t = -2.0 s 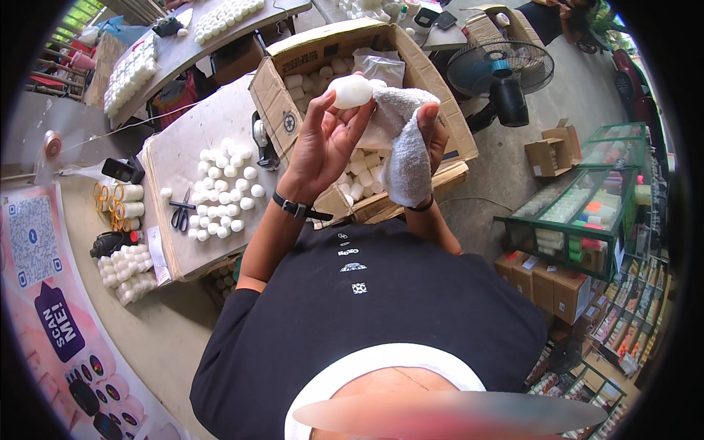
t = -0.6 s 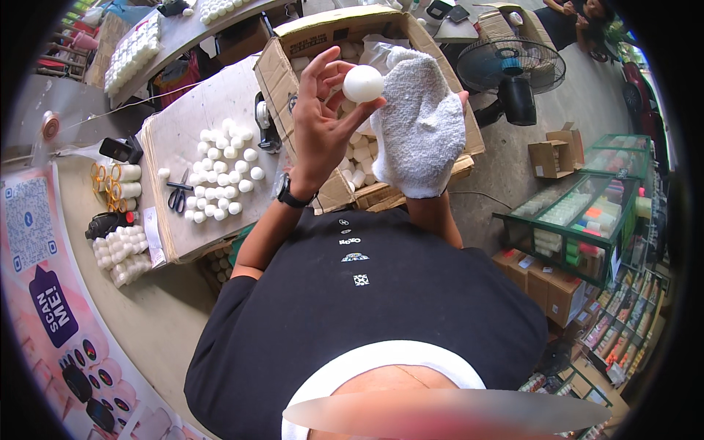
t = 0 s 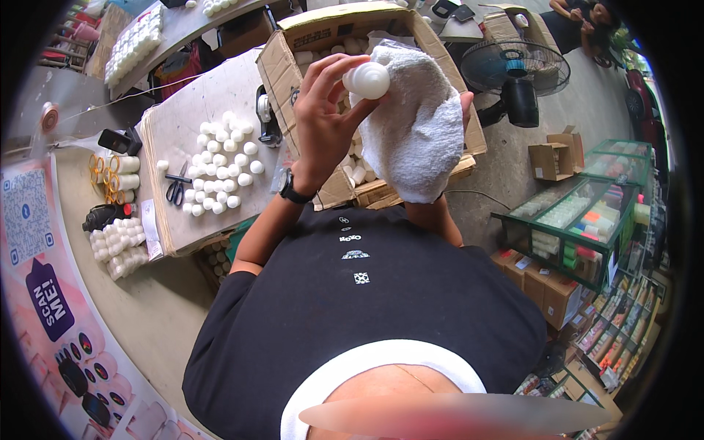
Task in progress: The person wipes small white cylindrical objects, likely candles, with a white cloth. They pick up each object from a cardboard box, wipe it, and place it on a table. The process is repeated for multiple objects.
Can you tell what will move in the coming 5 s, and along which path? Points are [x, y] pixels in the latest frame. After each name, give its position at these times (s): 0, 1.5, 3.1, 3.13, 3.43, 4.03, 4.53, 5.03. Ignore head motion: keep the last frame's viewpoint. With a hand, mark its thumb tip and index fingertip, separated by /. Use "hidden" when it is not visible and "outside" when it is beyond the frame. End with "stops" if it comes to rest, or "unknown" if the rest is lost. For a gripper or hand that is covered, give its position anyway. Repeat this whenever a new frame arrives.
white terry cloth: [414, 121] [398, 127] [408, 136] [416, 139] [423, 145] [429, 149] [424, 156] [420, 164]
small white candle: [367, 80] [319, 99] hidden hidden hidden hidden hidden hidden
small white candle: hidden hidden hidden hidden hidden [382, 112] [398, 112] [406, 121]
left hand: [384, 99]/[366, 59] [319, 104]/[320, 87] [343, 108]/[336, 104] [344, 118]/[335, 113] [342, 133]/[332, 118] [374, 110]/[379, 107] [390, 121]/[399, 85] [399, 138]/[406, 105]
right hand: [473, 99]/[413, 68] [412, 98]/[393, 91] [445, 128]/[420, 105] [451, 131]/[428, 105] [404, 131]/[423, 111] [398, 130]/[416, 108] [397, 137]/[401, 102] [416, 134]/[409, 117]

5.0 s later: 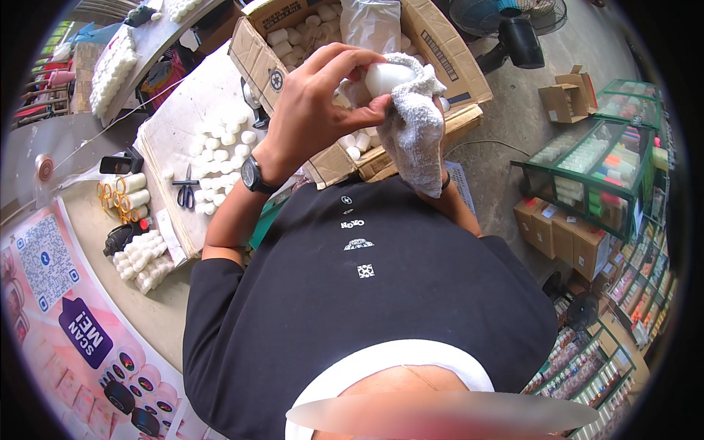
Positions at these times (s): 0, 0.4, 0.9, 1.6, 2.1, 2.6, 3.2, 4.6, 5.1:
white terry cloth: [416, 123] [418, 122] [436, 121] [422, 121] [399, 104] [416, 101] [405, 87] [428, 83] [401, 84]
small white candle: [388, 79] [393, 84] [398, 92] [393, 79] [405, 83] [418, 86] hidden [423, 62] [394, 59]
left hand: [382, 100]/[381, 62] [389, 106]/[392, 65] [385, 109]/[386, 72] [392, 108]/[356, 41] [362, 96]/[362, 71] [379, 126]/[381, 81] [378, 103]/[397, 92] [402, 77]/[404, 49] [372, 95]/[377, 69]
right hand: [404, 91]/[394, 74] [384, 106]/[388, 85] [406, 94]/[402, 72] [379, 107]/[403, 61] [413, 100]/[399, 62] [424, 80]/[402, 55] [416, 70]/[378, 54] [433, 81]/[397, 59] [411, 69]/[371, 64]

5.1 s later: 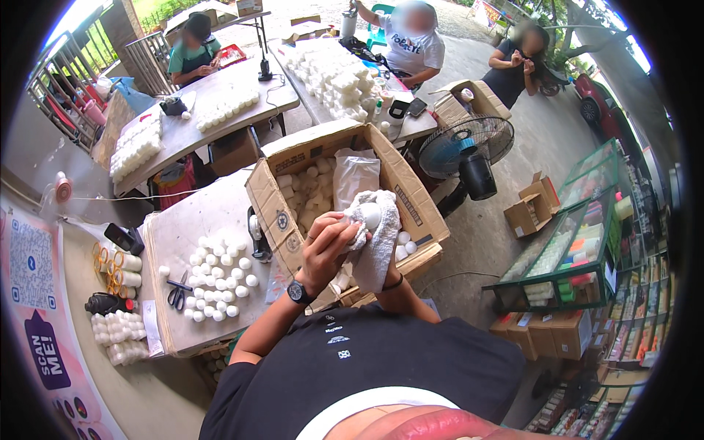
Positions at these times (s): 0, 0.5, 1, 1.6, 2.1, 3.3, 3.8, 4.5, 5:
white terry cloth: [375, 234] [364, 237] [368, 234] [381, 230] [381, 230] [391, 224] [380, 224] stops
small white candle: [371, 216] hidden hidden hidden [386, 205] [355, 203] [347, 202] [346, 208] [343, 210]
left hand: [355, 242]/[359, 224] [350, 239]/[353, 218] [360, 232]/[360, 211] [361, 243]/[374, 221] [346, 229]/[345, 220] [368, 220]/[354, 185] [358, 221]/[351, 183] [341, 220]/[352, 185] [353, 230]/[349, 187]
right hand: [383, 221]/[355, 218] [358, 227]/[345, 220] [373, 218]/[355, 210] [385, 211]/[370, 209] [382, 201]/[367, 197] [398, 200]/[378, 181] [370, 213]/[370, 196] [366, 211]/[369, 196] [371, 218]/[367, 202]

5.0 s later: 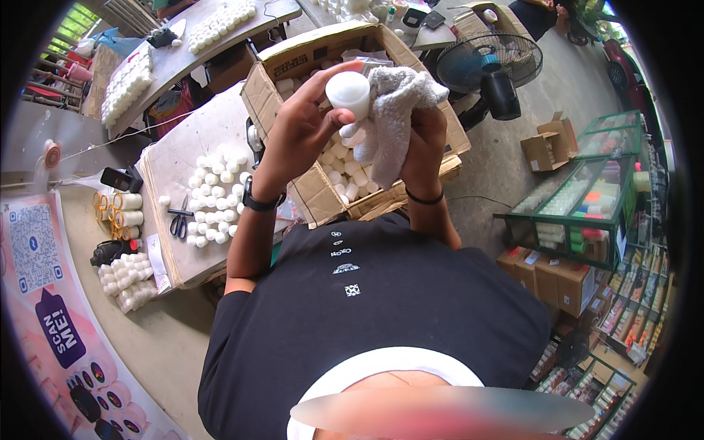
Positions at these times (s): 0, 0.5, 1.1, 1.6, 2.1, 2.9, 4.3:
white terry cloth: [394, 115] [399, 111] [396, 113] [396, 116] [402, 116] [394, 118] [360, 113]
small white candle: [349, 96] [352, 89] [357, 94] [362, 104] [371, 98] [366, 106] [188, 148]
left hand: [361, 119]/[356, 71] [369, 107]/[357, 66] [372, 120]/[349, 67] [385, 134]/[369, 75] [385, 129]/[319, 42] [383, 128]/[332, 54] [186, 148]/[182, 144]
right hand: [384, 111]/[380, 91] [380, 107]/[382, 91] [366, 125]/[382, 88] [396, 104]/[387, 79] [399, 104]/[391, 78] [397, 101]/[383, 83] [418, 101]/[381, 94]

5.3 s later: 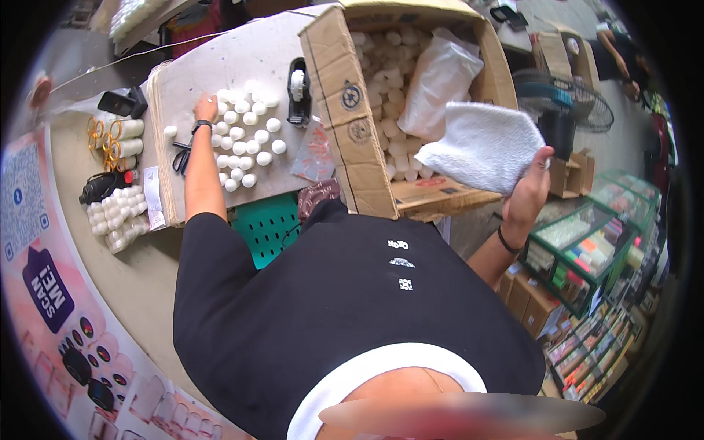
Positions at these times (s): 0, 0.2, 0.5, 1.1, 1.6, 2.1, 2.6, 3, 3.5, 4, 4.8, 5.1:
white terry cloth: [484, 146] [508, 152] [470, 128] [483, 148] [459, 172] [450, 169] [473, 172] [455, 172] [465, 187] [475, 184] [473, 190] [471, 190]
small white candle: hidden hidden hidden hidden hidden [378, 69] [461, 145] [461, 147] [470, 150] [474, 152] [480, 155] [483, 160]
left hand: [215, 97]/[206, 91] [211, 69]/[195, 56] [329, 23]/[336, 12] [347, 46]/[355, 45] [351, 93]/[353, 78] [375, 76]/[367, 56] [436, 127]/[433, 92] [421, 128]/[437, 143] [427, 158]/[446, 126] [463, 168]/[485, 139] [455, 173]/[454, 179] [470, 148]/[458, 135]
right hand: [546, 148]/[523, 135] [555, 153]/[528, 144] [517, 122]/[487, 137] [511, 172]/[497, 139] [492, 146]/[467, 133] [434, 156]/[445, 130] [440, 153]/[469, 121] [460, 150]/[455, 128] [487, 156]/[473, 124] [452, 158]/[446, 125] [468, 165]/[464, 139] [461, 151]/[475, 130]

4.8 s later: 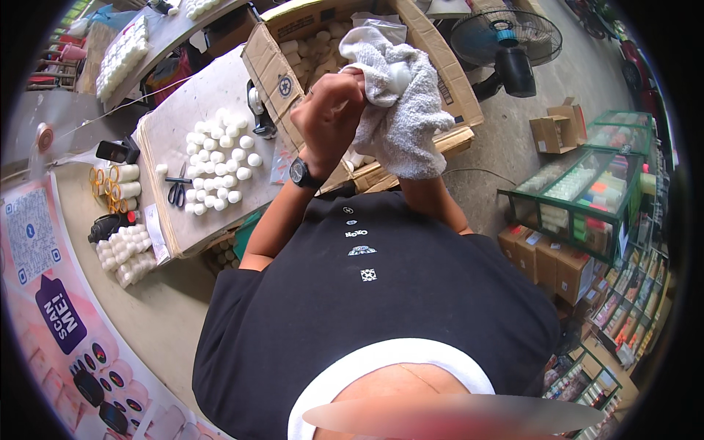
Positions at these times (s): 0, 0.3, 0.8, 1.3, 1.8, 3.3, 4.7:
white terry cloth: [398, 104] [397, 106] [409, 104] [418, 94] [429, 94] [397, 92] [387, 78]
small white candle: [397, 77] [402, 79] [409, 82] [399, 85] [369, 71] [359, 65] hidden
left hand: [364, 90]/[358, 89] [369, 64]/[346, 54] [327, 78]/[320, 57] [401, 105]/[391, 68] [346, 60]/[382, 62] [373, 67]/[356, 59] [365, 73]/[368, 67]
right hand: [388, 88]/[378, 70] [374, 78]/[383, 58] [414, 70]/[405, 55] [421, 67]/[393, 58] [448, 54]/[401, 62] [368, 78]/[357, 74] [356, 70]/[364, 46]

